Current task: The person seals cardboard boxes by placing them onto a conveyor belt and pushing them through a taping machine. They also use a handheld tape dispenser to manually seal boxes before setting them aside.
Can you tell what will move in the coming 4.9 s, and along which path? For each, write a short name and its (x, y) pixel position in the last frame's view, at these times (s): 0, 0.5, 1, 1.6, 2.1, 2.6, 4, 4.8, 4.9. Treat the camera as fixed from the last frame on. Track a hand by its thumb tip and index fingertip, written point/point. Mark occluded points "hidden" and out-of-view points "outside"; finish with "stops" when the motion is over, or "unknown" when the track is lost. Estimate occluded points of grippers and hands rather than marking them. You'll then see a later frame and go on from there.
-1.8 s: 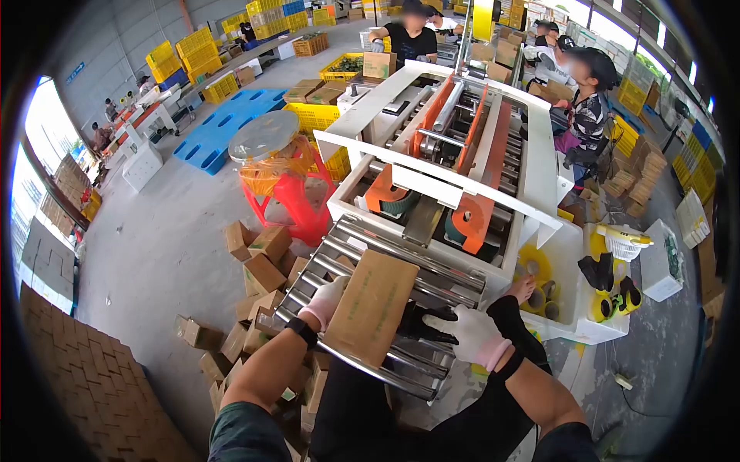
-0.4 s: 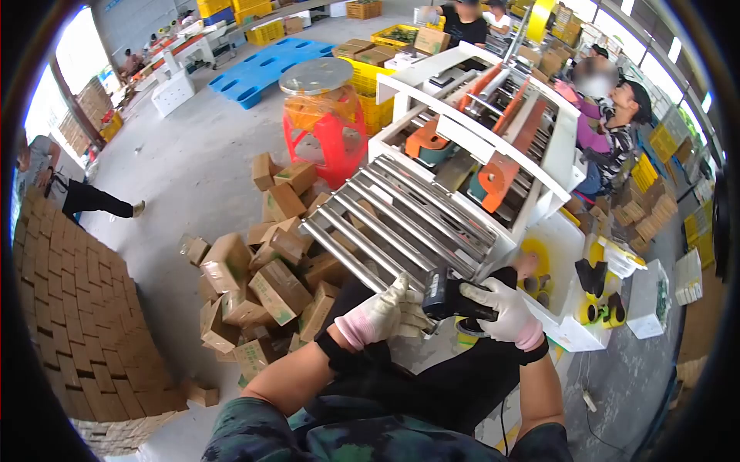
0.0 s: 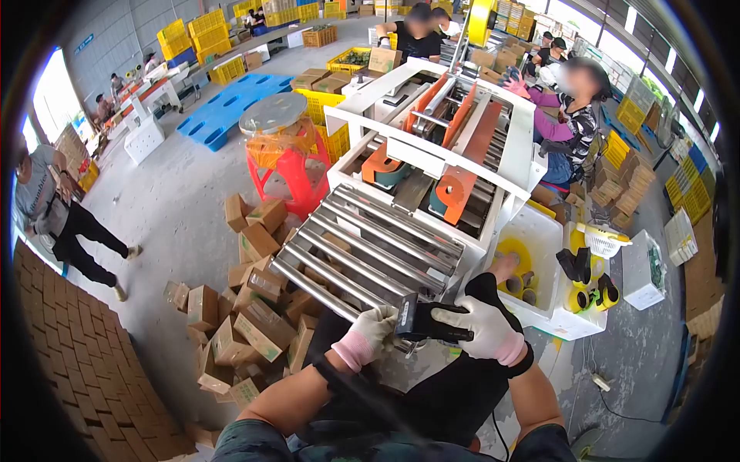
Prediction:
black handheld tape dispenser: (428, 320) (484, 322) (485, 317) (483, 320) (484, 314) (491, 313) (481, 244) (408, 270) (404, 275)
brown cardboard box: hidden hidden hidden hidden hidden hidden (401, 193) (364, 247) (361, 248)
left hand: (398, 314)/(404, 320) (329, 263)/(330, 266) (330, 270)/(330, 273) (332, 268)/(332, 272) (336, 245)/(340, 249) (341, 234)/(341, 242) (333, 173)/(340, 172) (342, 217)/(345, 228) (354, 229)/(354, 223)
right hand: (454, 336)/(433, 312) (508, 337)/(487, 322) (510, 336)/(489, 318) (508, 335)/(487, 318) (512, 334)/(490, 315) (515, 334)/(496, 314) (495, 263)/(488, 237) (438, 285)/(409, 267) (432, 293)/(403, 273)

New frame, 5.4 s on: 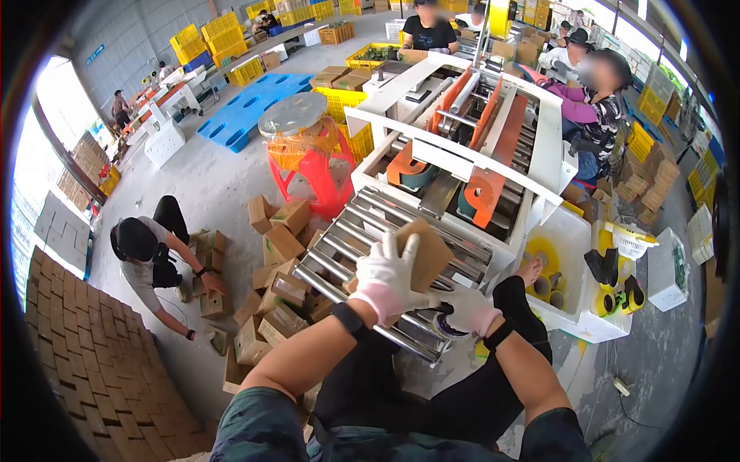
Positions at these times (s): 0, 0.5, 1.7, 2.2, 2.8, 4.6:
black handheld tape dispenser: (439, 314) (446, 327) (448, 347) (519, 321) (459, 240) (440, 349)
brown cardboard box: (414, 260) (266, 287) (282, 342) hidden hidden hidden
brown cardboard box: hidden hidden hidden (440, 197) (412, 218) hidden
left hand: (431, 303)/(409, 238) (281, 299)/(245, 258) (423, 338)/(427, 343) (335, 245)/(340, 249) (380, 206)/(390, 212) (372, 352)/(386, 329)
right hand: (443, 317)/(425, 295) (471, 350)/(454, 315) (484, 361)/(455, 344) (544, 338)/(524, 322) (484, 261)/(463, 239) (447, 373)/(426, 356)

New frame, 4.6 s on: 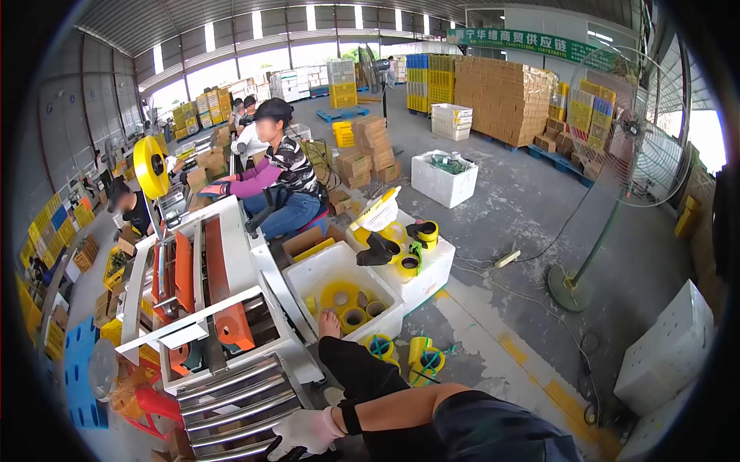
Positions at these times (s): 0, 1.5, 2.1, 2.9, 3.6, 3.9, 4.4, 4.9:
black handheld tape dispenser: (277, 448) (294, 410) (266, 376) (237, 386) (264, 430) (268, 425) (265, 439) (292, 450)
brown cardboard box: hidden hidden (188, 366) (222, 398) (216, 438) (211, 446) hidden hidden
left hand: outside/(271, 461) (192, 459)/(198, 458) (162, 408)/(167, 408) (219, 409)/(218, 408) (217, 425)/(187, 420) (239, 442)/(195, 426) outside (284, 454)/(293, 451)
right hand: (303, 454)/(276, 458) (325, 396)/(291, 409) (293, 370)/(260, 375) (262, 383)/(234, 386) (285, 428)/(255, 420) (294, 424)/(264, 414) (293, 436)/(258, 431) (313, 442)/(285, 444)

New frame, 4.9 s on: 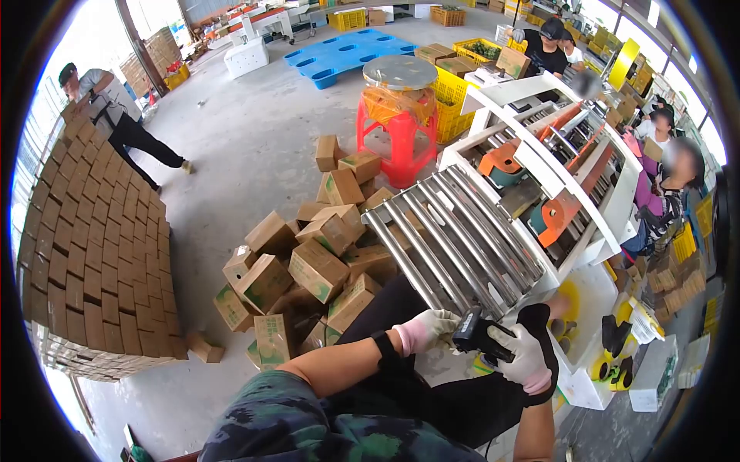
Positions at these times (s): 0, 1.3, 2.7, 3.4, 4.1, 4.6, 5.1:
black handheld tape dispenser: (479, 335) (479, 319) (474, 320) (454, 315) (455, 317) (500, 315) (572, 270)
left hand: (462, 320)/(465, 327) (452, 297)/(453, 302) (452, 297)/(456, 298) (458, 299)/(464, 299) (443, 302)/(454, 303) (386, 241)/(393, 242) (461, 152)/(469, 153)
right hand: (494, 356)/(490, 330) (493, 338)/(485, 311) (483, 338)/(480, 312) (471, 337)/(466, 310) (463, 341)/(464, 309) (503, 337)/(500, 314) (577, 295)/(577, 266)

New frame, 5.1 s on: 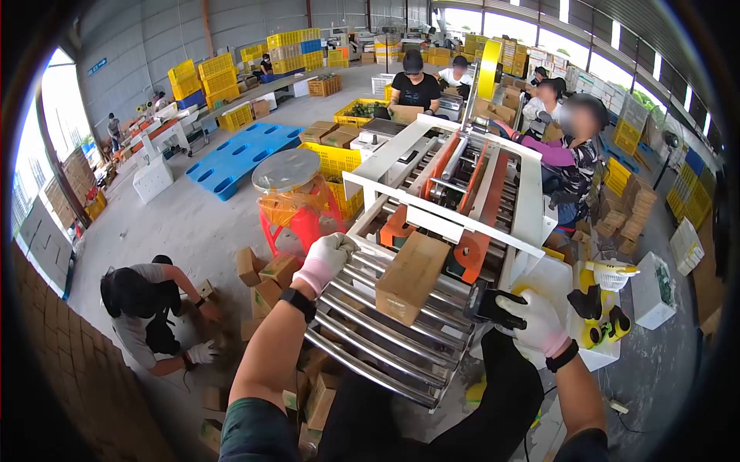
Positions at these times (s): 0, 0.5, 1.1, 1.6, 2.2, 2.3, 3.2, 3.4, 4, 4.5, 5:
black handheld tape dispenser: (495, 306) (445, 301) (422, 363) (428, 391) (314, 435) (304, 433) (368, 417) (479, 377) (453, 293) (426, 365) (431, 399)
brown cardboard box: (412, 277) (408, 284) (373, 341) (363, 353) (211, 393) (196, 399) hidden hidden hidden hidden hidden
brown cardboard box: hidden hidden hidden hidden (384, 296) (384, 296) (384, 296) (384, 296) (414, 278) (377, 338) (373, 352)
left hand: (347, 250)/(355, 248) (390, 287)/(388, 280) (370, 325)/(356, 314) (394, 378)/(373, 321) (258, 395)/(248, 377) (282, 393)/(314, 407) (337, 376)/(342, 376) (290, 311)/(299, 306) (397, 275)/(397, 266) (368, 320)/(359, 305) (394, 368)/(359, 318)
right hand: (512, 323)/(497, 302) (458, 317)/(448, 298) (434, 381)/(419, 353) (451, 399)/(434, 380) (342, 454)/(311, 434) (334, 452)/(299, 436) (397, 433)/(368, 421) (496, 388)/(484, 377) (471, 310)/(450, 289) (454, 379)/(424, 362) (457, 404)/(426, 387)

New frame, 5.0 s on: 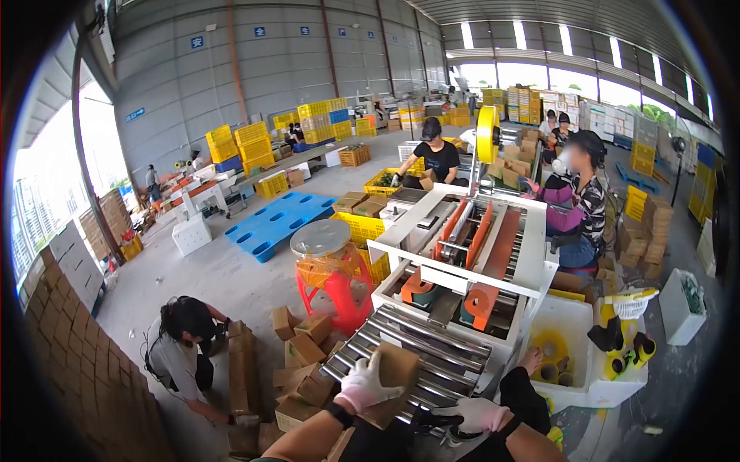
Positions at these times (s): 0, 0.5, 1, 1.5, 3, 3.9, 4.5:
black handheld tape dispenser: (435, 420) (435, 407) (454, 421) (454, 414) (438, 379) (451, 402) (429, 417)
brown cardboard box: hidden hidden hidden (438, 310) (397, 360) (340, 379) (288, 410)
left hand: (402, 392)/(376, 352) (368, 400)/(373, 404) (432, 423)/(442, 424) (427, 411)/(431, 415) (409, 345)/(389, 325) (333, 376)/(308, 353) (406, 404)/(423, 402)
right hand: (458, 425)/(431, 411) (458, 420)/(439, 402) (479, 433)/(456, 418) (469, 431)/(454, 414) (452, 392)/(438, 374) (470, 418)/(457, 393) (452, 428)/(430, 410)

